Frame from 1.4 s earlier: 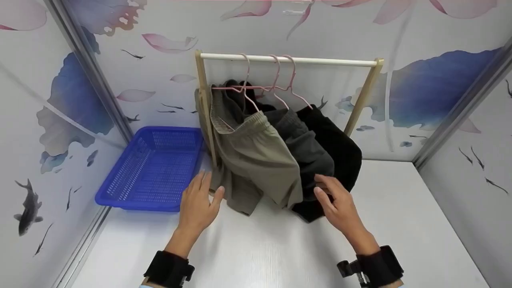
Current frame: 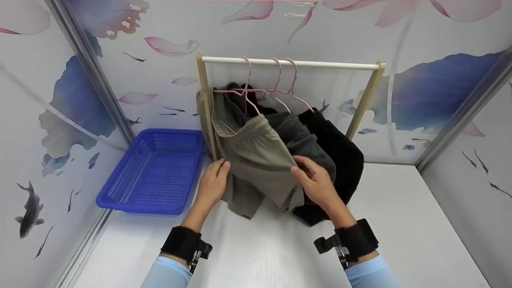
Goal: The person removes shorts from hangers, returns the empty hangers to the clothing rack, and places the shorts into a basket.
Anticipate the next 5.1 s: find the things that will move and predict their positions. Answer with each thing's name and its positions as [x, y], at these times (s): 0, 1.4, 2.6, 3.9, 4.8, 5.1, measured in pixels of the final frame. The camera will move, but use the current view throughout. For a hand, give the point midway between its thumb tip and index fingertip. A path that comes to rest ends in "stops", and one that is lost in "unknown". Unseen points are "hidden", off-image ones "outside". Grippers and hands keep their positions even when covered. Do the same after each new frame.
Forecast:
khaki shorts: [253, 162] [253, 162] [256, 158] [264, 173] [267, 181] [270, 185]
pink hanger: [242, 105] [244, 105] [247, 102] [266, 129] [272, 141] [275, 146]
right hand: [295, 164] [292, 159] [300, 153] [316, 184] [327, 194] [333, 197]

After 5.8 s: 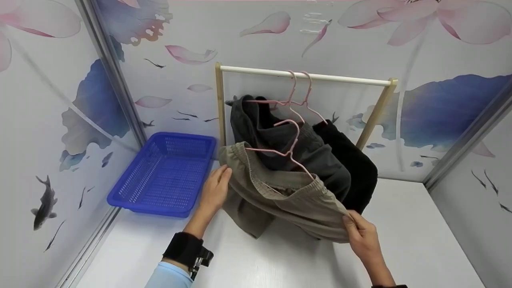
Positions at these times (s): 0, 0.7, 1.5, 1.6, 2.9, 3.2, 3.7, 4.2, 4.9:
khaki shorts: [278, 202] [281, 210] [282, 216] [282, 216] [277, 226] [277, 222] [282, 219] [280, 225] [279, 228]
pink hanger: [284, 167] [273, 177] [275, 181] [276, 180] [292, 198] [296, 195] [298, 191] [297, 202] [295, 204]
left hand: [232, 168] [236, 164] [240, 168] [240, 168] [254, 179] [256, 175] [253, 167] [246, 174] [237, 175]
right hand: [344, 215] [342, 213] [343, 217] [343, 216] [320, 207] [324, 205] [331, 206] [330, 217] [326, 217]

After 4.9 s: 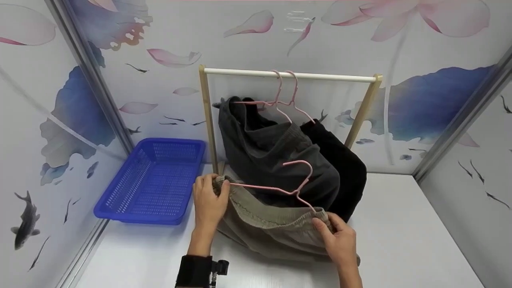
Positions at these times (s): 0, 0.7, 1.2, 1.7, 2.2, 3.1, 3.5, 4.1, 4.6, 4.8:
khaki shorts: [272, 230] [274, 234] [267, 231] [264, 230] [261, 231] [260, 237] stops
pink hanger: [287, 205] [286, 210] [283, 212] [282, 213] [281, 214] [279, 216] [281, 218] [285, 220] [287, 217] [289, 213]
left hand: [228, 179] [226, 184] [213, 185] [205, 185] [202, 191] [212, 211] [207, 207] [210, 212] [212, 215] [214, 217]
right hand: [318, 217] [318, 221] [317, 222] [317, 222] [317, 225] [314, 227] [316, 230] [318, 235] [317, 231] [317, 229]

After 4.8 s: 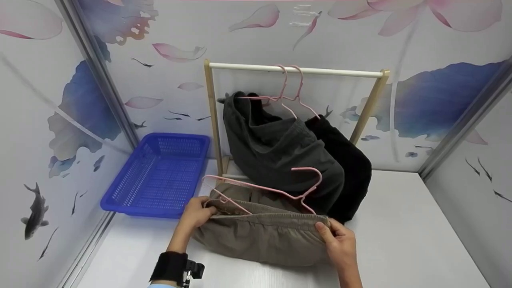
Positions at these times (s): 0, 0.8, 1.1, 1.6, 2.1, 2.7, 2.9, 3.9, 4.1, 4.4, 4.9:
khaki shorts: [264, 232] [268, 233] [269, 233] [271, 235] [272, 238] [272, 239] stops
pink hanger: [293, 209] [289, 205] [286, 206] [283, 207] [281, 210] [280, 211] [279, 209] [264, 200] [262, 199] [260, 200] [256, 199]
left hand: [218, 211] [227, 206] [230, 201] [254, 190] [279, 197] [282, 201] [281, 199] [266, 187] stops
right hand: [321, 225] [315, 223] [312, 222] [309, 222] [312, 223] [311, 223] [311, 223] [317, 222] stops

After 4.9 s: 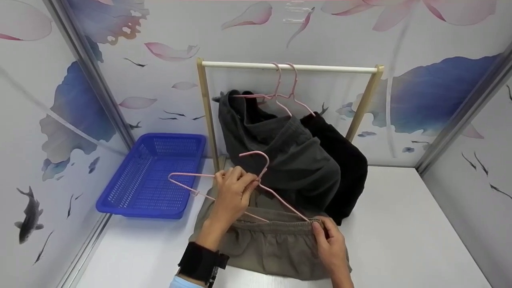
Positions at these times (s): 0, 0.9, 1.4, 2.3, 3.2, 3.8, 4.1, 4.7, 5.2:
pink hanger: [252, 198] [241, 190] [243, 192] [251, 199] [253, 194] [261, 180] [264, 176] [273, 166] [275, 163]
left hand: [262, 183] [250, 176] [252, 179] [264, 183] [255, 175] [245, 177] [240, 179] [236, 180] [234, 181]
right hand: [316, 220] [321, 225] [324, 228] [313, 231] [320, 228] [326, 226] [328, 225] [333, 222] [336, 221]

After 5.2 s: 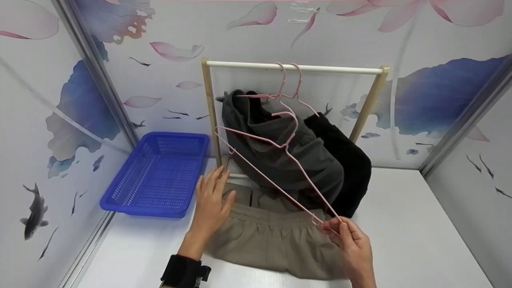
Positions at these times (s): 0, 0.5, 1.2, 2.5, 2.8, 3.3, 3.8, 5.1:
pink hanger: [278, 163] [280, 160] [276, 144] [258, 116] [252, 118] [248, 120] stops
left hand: [237, 180] [234, 183] [234, 176] [239, 166] [239, 167] [240, 169] [239, 176] [245, 184]
right hand: [338, 222] [340, 219] [333, 204] [309, 162] [301, 162] [293, 167] [287, 177] [319, 193]

